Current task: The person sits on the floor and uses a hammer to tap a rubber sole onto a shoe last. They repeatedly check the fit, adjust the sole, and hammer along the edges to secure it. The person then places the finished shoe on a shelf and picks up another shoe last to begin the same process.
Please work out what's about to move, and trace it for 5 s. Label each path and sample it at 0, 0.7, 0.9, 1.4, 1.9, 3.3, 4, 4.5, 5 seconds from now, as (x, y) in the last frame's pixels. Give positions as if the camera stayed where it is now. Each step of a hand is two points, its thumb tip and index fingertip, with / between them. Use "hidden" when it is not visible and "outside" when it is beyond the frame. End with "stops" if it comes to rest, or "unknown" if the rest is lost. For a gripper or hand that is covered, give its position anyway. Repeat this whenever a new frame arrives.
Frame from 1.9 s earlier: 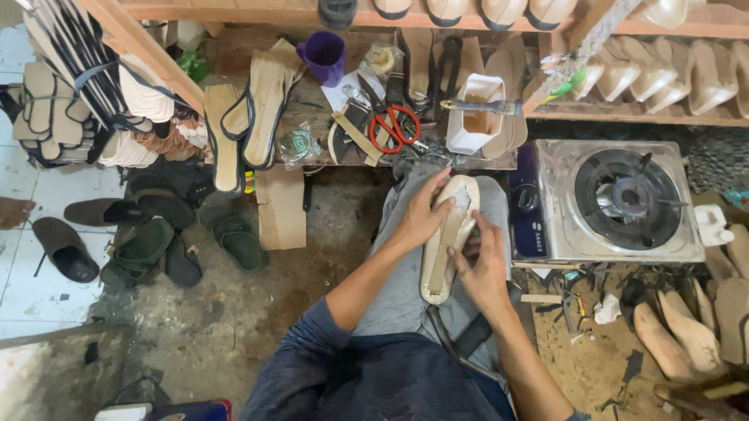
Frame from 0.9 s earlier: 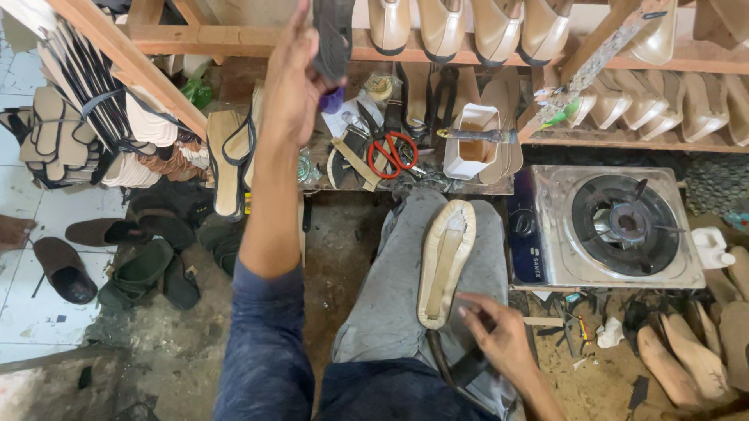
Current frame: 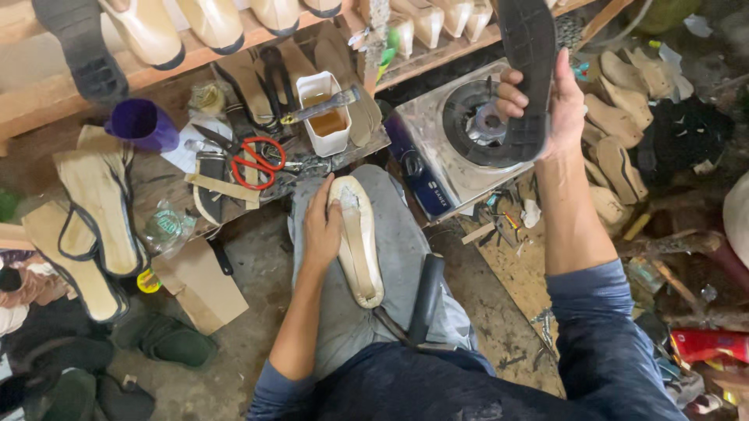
cream shoe on a last: (356, 241) (351, 217) (347, 217) (355, 220) (361, 230) (363, 231) (329, 233) (302, 233) (288, 238)
black rubber sole: (527, 70) (533, 80) (532, 71) (508, 39) (553, 78) (559, 57) (547, 77) (460, 121) (357, 223)
left hand: (334, 203)/(330, 177) (356, 217)/(339, 178) (354, 218)/(337, 181) (371, 233)/(356, 195) (381, 238)/(368, 200) (382, 234)/(372, 199) (347, 226)/(329, 187) (311, 208)/(280, 166) (257, 201)/(285, 157)
right hand: (564, 54)/(520, 58) (544, 61)/(512, 78) (519, 81)/(524, 80) (500, 74)/(525, 28) (541, 102)/(562, 61) (543, 80)/(579, 40) (533, 96)/(566, 58) (457, 149)/(467, 129) (364, 221)/(360, 213)

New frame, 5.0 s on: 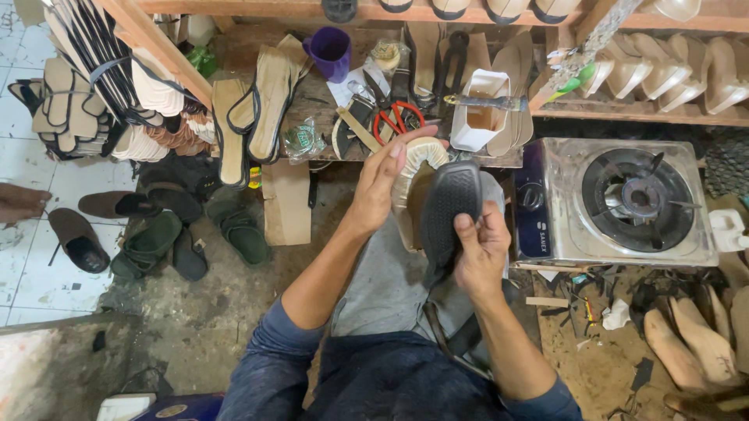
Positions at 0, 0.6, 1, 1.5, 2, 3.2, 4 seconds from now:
cream shoe on a last: (414, 187) (424, 196) (425, 198) (426, 201) (425, 202) (381, 206) (380, 201)
black rubber sole: (448, 220) (434, 212) (437, 211) (438, 211) (433, 211) (379, 215) (378, 209)
left hand: (396, 149)/(432, 127) (442, 173)/(443, 139) (447, 177)/(445, 142) (446, 176)/(446, 144) (436, 177)/(441, 150) (365, 162)/(375, 147) (378, 184)/(368, 144)
right hand: (462, 219)/(462, 211) (446, 209)/(445, 201) (449, 210)/(450, 203) (448, 212)/(449, 206) (441, 214)/(443, 210) (390, 220)/(393, 231) (392, 213)/(392, 231)

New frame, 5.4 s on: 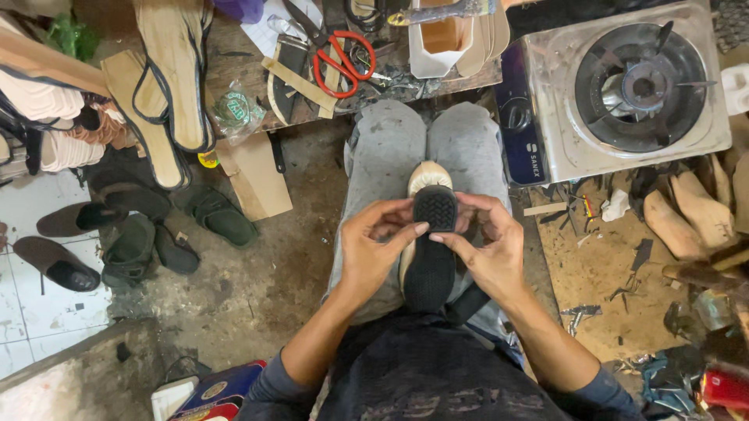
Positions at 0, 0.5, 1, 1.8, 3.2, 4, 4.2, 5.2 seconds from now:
cream shoe on a last: (428, 228) (429, 234) (429, 235) (435, 210) (387, 160) (416, 151) (416, 150) (424, 152)
black rubber sole: (432, 248) (432, 247) (430, 246) (439, 239) (395, 188) (412, 171) (413, 170) (424, 177)
left hand: (423, 227)/(414, 200) (424, 227)/(414, 203) (426, 220)/(412, 203) (452, 240)/(442, 176) (410, 194)/(398, 158) (405, 176)/(389, 144) (402, 176)/(388, 147) (419, 178)/(403, 150)
right hand: (435, 237)/(457, 196) (440, 229)/(453, 199) (440, 216)/(468, 179) (453, 248)/(497, 169) (404, 189)/(419, 167) (420, 171)/(430, 158) (417, 169)/(428, 157) (432, 176)/(448, 164)

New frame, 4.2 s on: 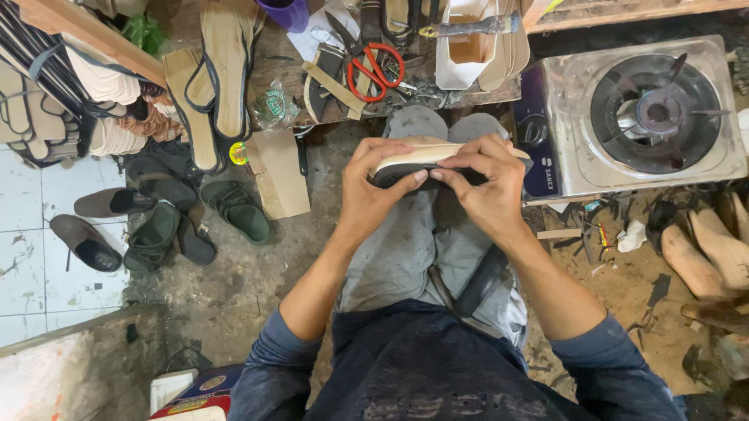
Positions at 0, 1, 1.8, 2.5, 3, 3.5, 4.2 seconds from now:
cream shoe on a last: (435, 156) (443, 158) (441, 166) (428, 179) (432, 181) (434, 183) (477, 151)
black rubber sole: (431, 174) (441, 182) (455, 186) (433, 198) (439, 203) (442, 205) (483, 169)
left hand: (420, 179)/(409, 151) (436, 183)/(423, 156) (453, 190)/(451, 160) (472, 203)/(478, 166) (472, 206)/(478, 173) (477, 210)/(481, 174) (475, 185)/(469, 134)
right hand: (435, 173)/(446, 162) (449, 182)/(465, 171) (472, 197)/(495, 177) (489, 200)/(505, 185) (478, 207)/(493, 172) (484, 212)/(491, 182) (486, 199)/(530, 113)

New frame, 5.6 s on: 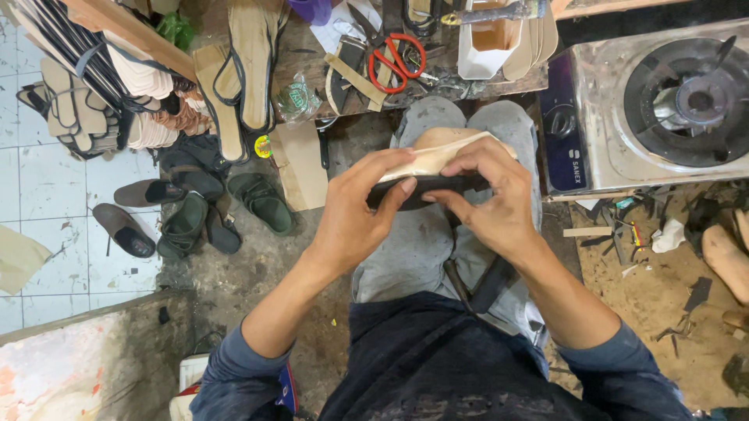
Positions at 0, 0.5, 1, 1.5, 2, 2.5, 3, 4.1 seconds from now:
cream shoe on a last: (439, 158) (436, 158) (455, 149) (472, 149) (468, 145) (462, 147) (459, 150) (440, 163)
black rubber sole: (431, 188) (429, 185) (450, 178) (472, 176) (470, 171) (464, 172) (454, 176) (438, 185)
left hand: (413, 186)/(413, 156) (409, 184)/(401, 154) (423, 190)/(422, 150) (442, 191)/(434, 169) (440, 186)/(430, 168) (442, 187)/(432, 170) (442, 189)/(434, 170) (409, 182)/(413, 157)
right hand: (428, 196)/(449, 171) (426, 189)/(449, 146) (479, 193)/(483, 160) (504, 190)/(505, 137) (505, 173)/(506, 135) (481, 176)/(485, 132) (460, 181)/(460, 135) (475, 202)/(435, 140)

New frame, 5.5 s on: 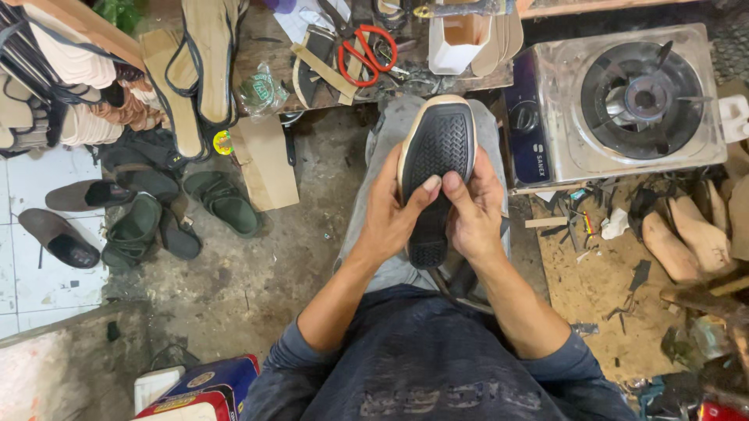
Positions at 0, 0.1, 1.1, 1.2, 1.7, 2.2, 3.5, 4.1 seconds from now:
cream shoe on a last: (437, 175) (427, 171) (401, 132) (401, 134) (405, 222) (422, 230) (429, 248) (431, 248)
black rubber sole: (435, 181) (427, 179) (401, 138) (401, 140) (412, 223) (442, 231) (451, 249) (452, 248)
black-handled cobbler's hammer: (463, 281) (463, 281) (463, 281) (463, 281) (463, 281) (523, 314) (507, 221) (495, 163)
left hand: (434, 178)/(426, 142) (427, 170)/(419, 142) (390, 149)/(385, 114) (391, 148)/(385, 112) (385, 177)/(412, 143) (441, 205)/(436, 151) (439, 157)/(465, 195) (434, 166)/(463, 205)
right hand: (447, 177)/(453, 137) (438, 174)/(441, 135) (399, 155)/(418, 102) (393, 161)/(414, 99) (452, 249)/(434, 236) (510, 324)/(477, 297) (498, 242)/(486, 227) (494, 228)/(482, 217)

